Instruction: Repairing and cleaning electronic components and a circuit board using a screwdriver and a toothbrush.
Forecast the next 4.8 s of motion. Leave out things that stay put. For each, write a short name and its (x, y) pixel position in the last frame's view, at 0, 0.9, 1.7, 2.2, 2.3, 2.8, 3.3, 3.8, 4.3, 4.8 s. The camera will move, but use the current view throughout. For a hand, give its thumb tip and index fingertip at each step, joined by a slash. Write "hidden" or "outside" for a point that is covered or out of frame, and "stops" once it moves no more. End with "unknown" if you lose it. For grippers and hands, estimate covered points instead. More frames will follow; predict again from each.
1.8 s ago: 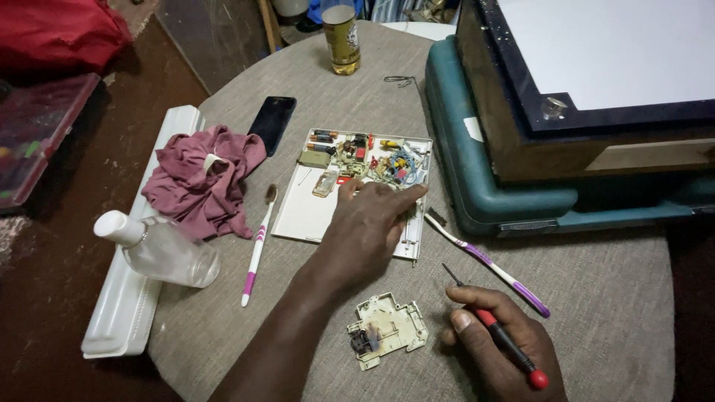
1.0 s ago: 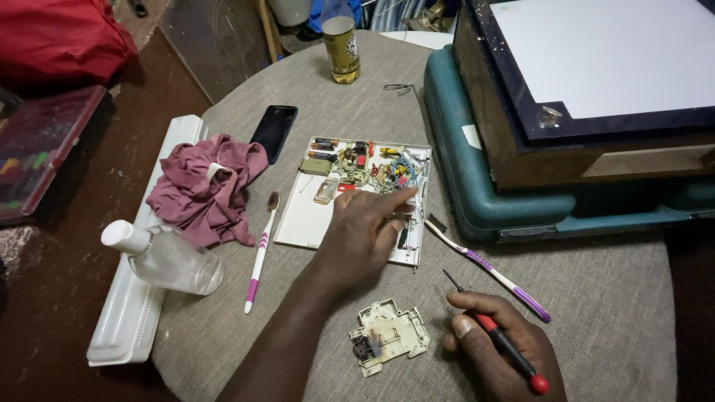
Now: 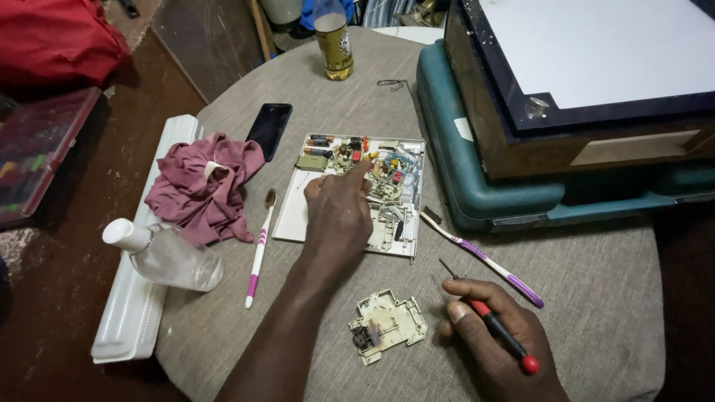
red and black precision screwdriver: (492, 322) (491, 322) (488, 320) (489, 320) (491, 319) (493, 319) (494, 320) (441, 245) (403, 222) (398, 222)
left hand: (357, 194)/(370, 163) (384, 192)/(390, 156) (388, 193)/(388, 160) (390, 190)/(387, 159) (387, 182)/(388, 166) (371, 238)/(376, 206) (360, 214)/(362, 213) (330, 209)/(344, 214) (335, 207)/(343, 216) (338, 206)/(349, 215)
right hand: (454, 308)/(441, 290) (454, 309)/(440, 290) (452, 309)/(439, 291) (452, 310)/(440, 292) (454, 309)/(443, 291) (456, 307)/(441, 288) (455, 307)/(443, 287) (421, 230)/(409, 203) (403, 233)/(381, 188) (403, 228)/(379, 197)

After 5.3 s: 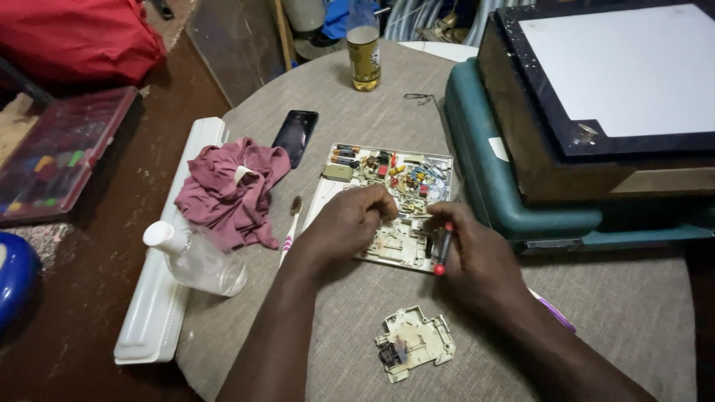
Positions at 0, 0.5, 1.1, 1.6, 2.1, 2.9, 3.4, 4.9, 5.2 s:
red and black precision screwdriver: (446, 240) (446, 254) (440, 252) (453, 242) (451, 244) (402, 237) (443, 227) (496, 217) (481, 222)
plain beige breaker casing half: (395, 242) (395, 242) (395, 242) (395, 242) (395, 242) (360, 242) (381, 245) (393, 244) (393, 244)
left hand: (375, 220)/(392, 227) (364, 222)/(385, 217) (373, 226)/(392, 219) (365, 213)/(390, 204) (380, 234)/(387, 225) (344, 225)/(356, 217) (364, 232)/(374, 231) (386, 226)/(393, 216) (387, 221)/(391, 223)
right hand: (447, 246)/(429, 212) (443, 250)/(425, 232) (437, 248)/(428, 225) (448, 241)/(433, 217) (443, 241)/(431, 223) (407, 234)/(389, 218) (441, 221)/(419, 205) (477, 199)/(485, 196) (468, 208)/(465, 203)

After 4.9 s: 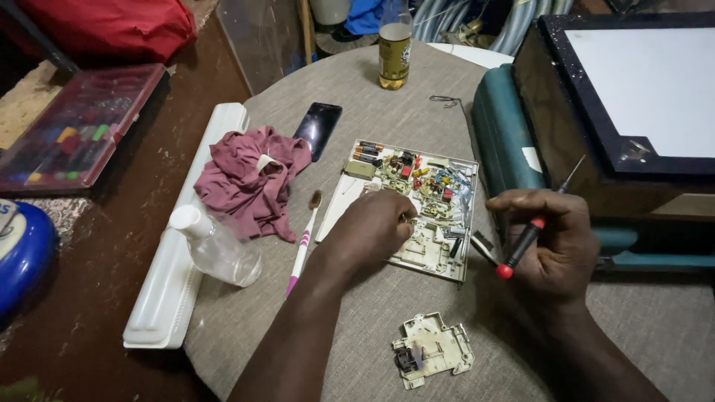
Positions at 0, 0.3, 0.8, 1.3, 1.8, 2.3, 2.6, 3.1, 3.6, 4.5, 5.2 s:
red and black precision screwdriver: (534, 229) (515, 232) (471, 275) (485, 258) (477, 265) (474, 266) (471, 268) (499, 255) (512, 265) (604, 311) (554, 310)
left hand: (413, 229)/(418, 219) (414, 223)/(416, 226) (407, 225)/(391, 239) (413, 224)/(411, 235) (411, 223)/(415, 223) (411, 222)/(416, 218) (405, 221)/(414, 218) (412, 222)/(394, 244) (391, 185)/(401, 175) (525, 303)/(523, 309) (495, 290)/(492, 289)
right hand: (514, 208)/(524, 206) (501, 217)/(500, 212) (474, 274)/(458, 261) (483, 260)/(467, 242) (460, 272)/(462, 260) (448, 275)/(459, 266) (453, 271)/(453, 271) (485, 250)/(480, 237) (491, 257)/(494, 234) (579, 295)/(572, 255) (525, 313)/(531, 255)

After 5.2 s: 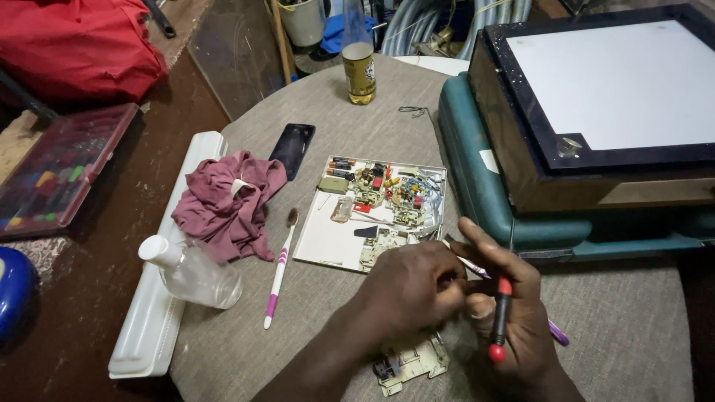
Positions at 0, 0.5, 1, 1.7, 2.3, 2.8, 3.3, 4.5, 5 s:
red and black precision screwdriver: (503, 301) (493, 303) (525, 303) (507, 354) (498, 362) (470, 397) (477, 374) (470, 380) (492, 377)
left hand: (458, 287)/(458, 288) (471, 313)/(449, 301) (436, 271)/(433, 273) (384, 387)/(352, 332) (401, 401)/(378, 350) (401, 401)/(377, 345) (401, 400)/(383, 364) (401, 398)/(388, 377) (399, 397)/(385, 374)
right hand: (476, 307)/(480, 251) (462, 317)/(470, 252) (486, 295)/(502, 243) (484, 337)/(476, 304) (460, 365)/(460, 353) (443, 399)/(444, 378) (455, 375)/(455, 357) (449, 378)/(458, 364) (469, 370)/(470, 357)

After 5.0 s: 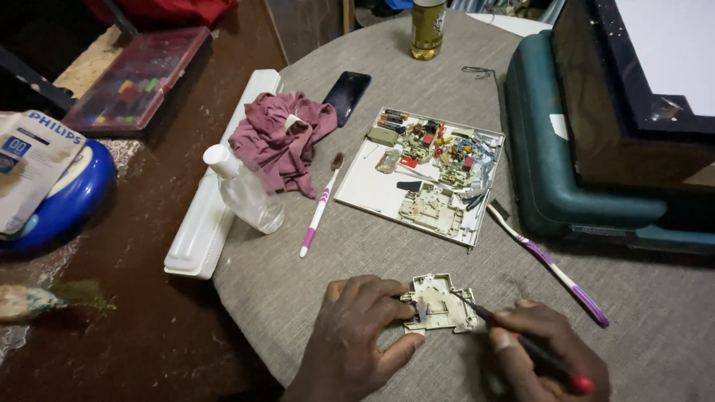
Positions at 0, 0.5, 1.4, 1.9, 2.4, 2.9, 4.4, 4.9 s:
red and black precision screwdriver: (520, 341) (531, 346) (507, 344) (499, 341) (550, 348) (546, 314) (521, 300) (527, 286)
left hand: (422, 340)/(412, 316) (424, 340)/(414, 316) (423, 338)/(416, 314) (423, 338)/(415, 315) (418, 336)/(415, 307) (418, 338)/(416, 310) (415, 339)/(412, 299) (416, 332)/(415, 282)
right hand: (497, 330)/(500, 319) (500, 331)/(515, 323) (481, 337)/(484, 325) (474, 338)/(477, 326) (519, 330)/(526, 322) (522, 309)/(514, 301) (493, 308)/(513, 333) (504, 300)/(528, 271)

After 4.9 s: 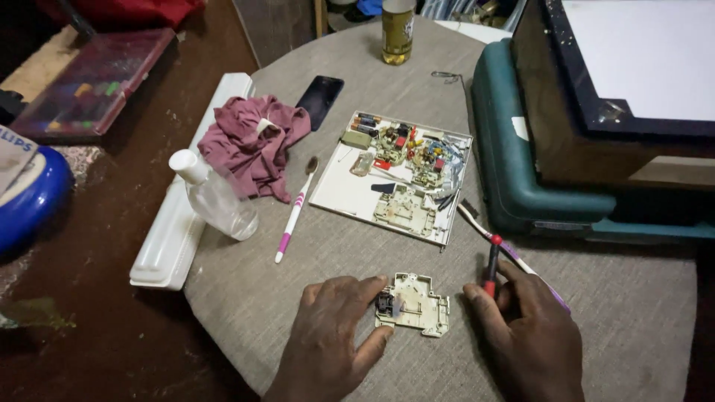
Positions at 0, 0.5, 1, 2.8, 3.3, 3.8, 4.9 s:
red and black precision screwdriver: (490, 279) (480, 282) (479, 283) hidden (478, 295) stops
bottle of yellow drink with gold label: (397, 28) (397, 28) (397, 28) outside (454, 156) hidden (473, 400)
right hand: (471, 294)/(492, 265) (476, 295)/(493, 265) (480, 294)/(494, 266) (369, 14)/outside (434, 199)/(451, 124) (552, 297)/(548, 300) outside/(501, 353)

